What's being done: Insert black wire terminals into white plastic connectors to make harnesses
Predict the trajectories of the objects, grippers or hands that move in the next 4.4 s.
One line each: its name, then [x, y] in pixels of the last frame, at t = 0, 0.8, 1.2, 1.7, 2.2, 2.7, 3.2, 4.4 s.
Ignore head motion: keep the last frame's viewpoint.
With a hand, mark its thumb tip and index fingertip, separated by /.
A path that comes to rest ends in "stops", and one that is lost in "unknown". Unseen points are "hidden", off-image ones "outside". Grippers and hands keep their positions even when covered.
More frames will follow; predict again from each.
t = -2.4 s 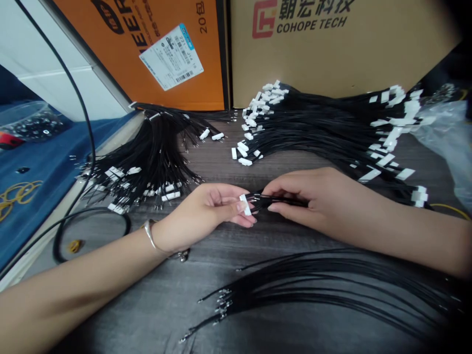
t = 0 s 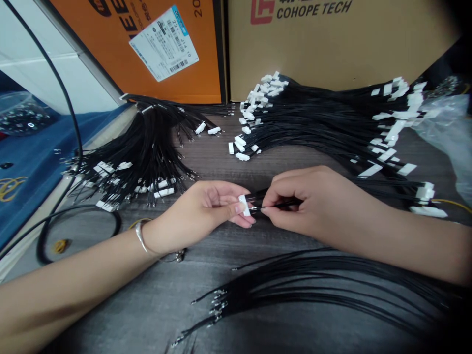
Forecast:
black wire with metal terminals: [286, 205] [282, 201] [285, 199] [284, 198] [280, 195] [283, 192] [283, 199] hidden
right hand: [270, 208]/[270, 218] [263, 208]/[264, 217] [262, 207]/[262, 214] [258, 206]/[260, 213] [255, 205]/[258, 208] [269, 193]/[270, 201] [268, 200]/[267, 211] [248, 281]/[249, 293]

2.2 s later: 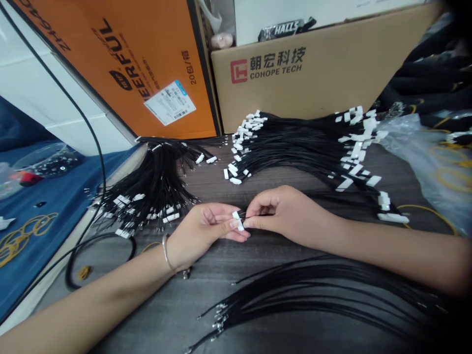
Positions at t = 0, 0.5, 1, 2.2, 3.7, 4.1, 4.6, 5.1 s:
black wire with metal terminals: hidden hidden hidden hidden [294, 213] [291, 214] [276, 219] [271, 210]
right hand: [246, 223]/[249, 226] [255, 213]/[258, 220] [257, 219]/[258, 229] [246, 294]/[248, 306] [278, 223]/[284, 232] [274, 224]/[280, 233] [258, 222]/[265, 230] [261, 213]/[266, 211]

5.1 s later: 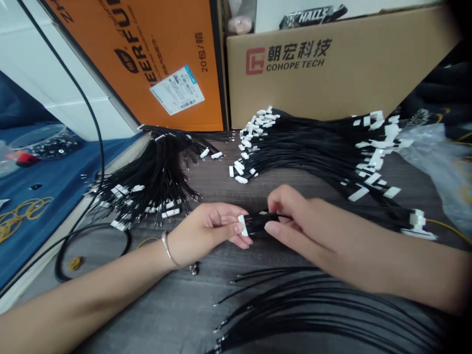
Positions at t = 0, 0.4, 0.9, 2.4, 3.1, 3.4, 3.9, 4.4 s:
white connector with black wires: [244, 225] [243, 224] [244, 225] [244, 225] [244, 226] [241, 208] [228, 203] [242, 222]
left hand: [251, 227]/[254, 224] [250, 227]/[253, 222] [250, 227]/[253, 221] [249, 228]/[256, 224] [250, 229]/[257, 214] [240, 223]/[243, 203] [225, 196]/[229, 211] [247, 222]/[247, 225]
right hand: [271, 217]/[275, 216] [265, 226]/[265, 232] [266, 221]/[267, 228] [265, 221]/[270, 226] [265, 233]/[265, 207] [275, 209]/[269, 205] [284, 212]/[282, 207] [419, 246]/[385, 211]

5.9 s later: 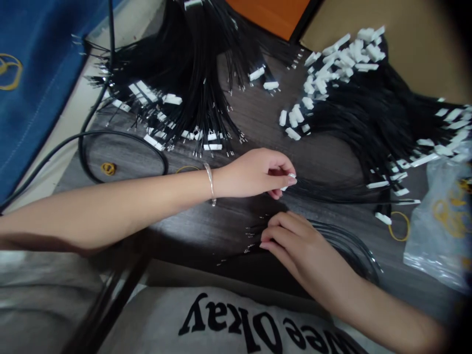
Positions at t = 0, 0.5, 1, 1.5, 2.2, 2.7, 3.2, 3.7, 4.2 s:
white connector with black wires: [290, 182] [281, 173] [283, 168] [281, 171] [279, 174] [281, 173] [282, 175] [281, 172] [283, 165]
black wire with metal terminals: hidden [361, 198] [312, 183] [311, 185] [306, 183] [305, 183] [297, 184] [312, 184] hidden
left hand: [296, 183]/[296, 183] [287, 169]/[287, 168] [289, 168]/[287, 165] [290, 170]/[284, 166] [283, 173]/[287, 169] [289, 174]/[288, 170] [287, 175]/[288, 173] [288, 170]/[287, 167] [285, 163]/[290, 161]
right hand: [265, 243]/[263, 247] [340, 194]/[335, 201] [301, 181]/[299, 188] [297, 182]/[299, 189] [292, 178]/[290, 187] [293, 179]/[290, 187] [292, 178]/[289, 190] [299, 179]/[297, 184] [297, 215]/[290, 217]

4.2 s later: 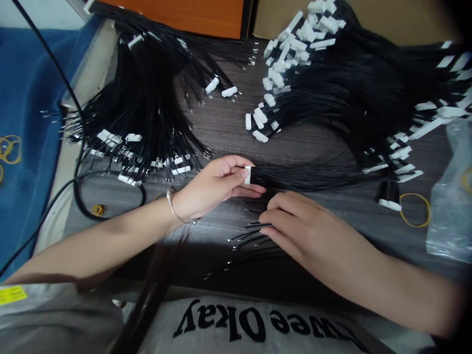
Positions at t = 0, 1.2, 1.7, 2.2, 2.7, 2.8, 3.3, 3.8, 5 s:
black wire with metal terminals: [263, 226] [288, 187] [282, 186] [290, 182] [280, 186] [278, 184] [273, 188] [279, 184] [284, 178]
left hand: [250, 173]/[255, 169] [254, 176]/[255, 172] [252, 176]/[255, 175] [254, 174]/[256, 175] [253, 178]/[257, 177] [252, 178]/[255, 175] [253, 179]/[259, 178] [252, 177]/[256, 174] [254, 176]/[258, 173]
right hand: [271, 225]/[266, 227] [272, 184]/[272, 193] [266, 184]/[267, 191] [272, 180]/[270, 181] [265, 182]/[267, 188] [263, 180]/[265, 187] [260, 182]/[261, 191] [269, 194]/[261, 200] [264, 175]/[270, 170]

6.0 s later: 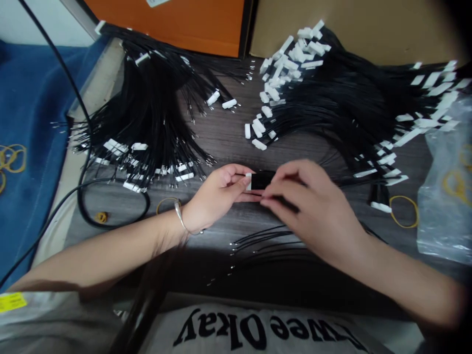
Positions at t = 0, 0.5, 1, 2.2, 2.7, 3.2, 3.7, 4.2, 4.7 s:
white connector with black wires: [250, 181] [248, 180] [250, 182] [249, 182] [249, 182] [253, 183] [156, 43] [135, 151] hidden
black wire with metal terminals: hidden [257, 228] [294, 184] [294, 182] [288, 183] hidden hidden hidden hidden
right hand: [265, 201]/[262, 197] [263, 226]/[262, 232] [276, 184]/[275, 189] [276, 180]/[276, 184] [271, 184]/[269, 187] [267, 188]/[269, 178] [369, 199]/[356, 199] [278, 169]/[277, 155] [300, 224]/[295, 227]

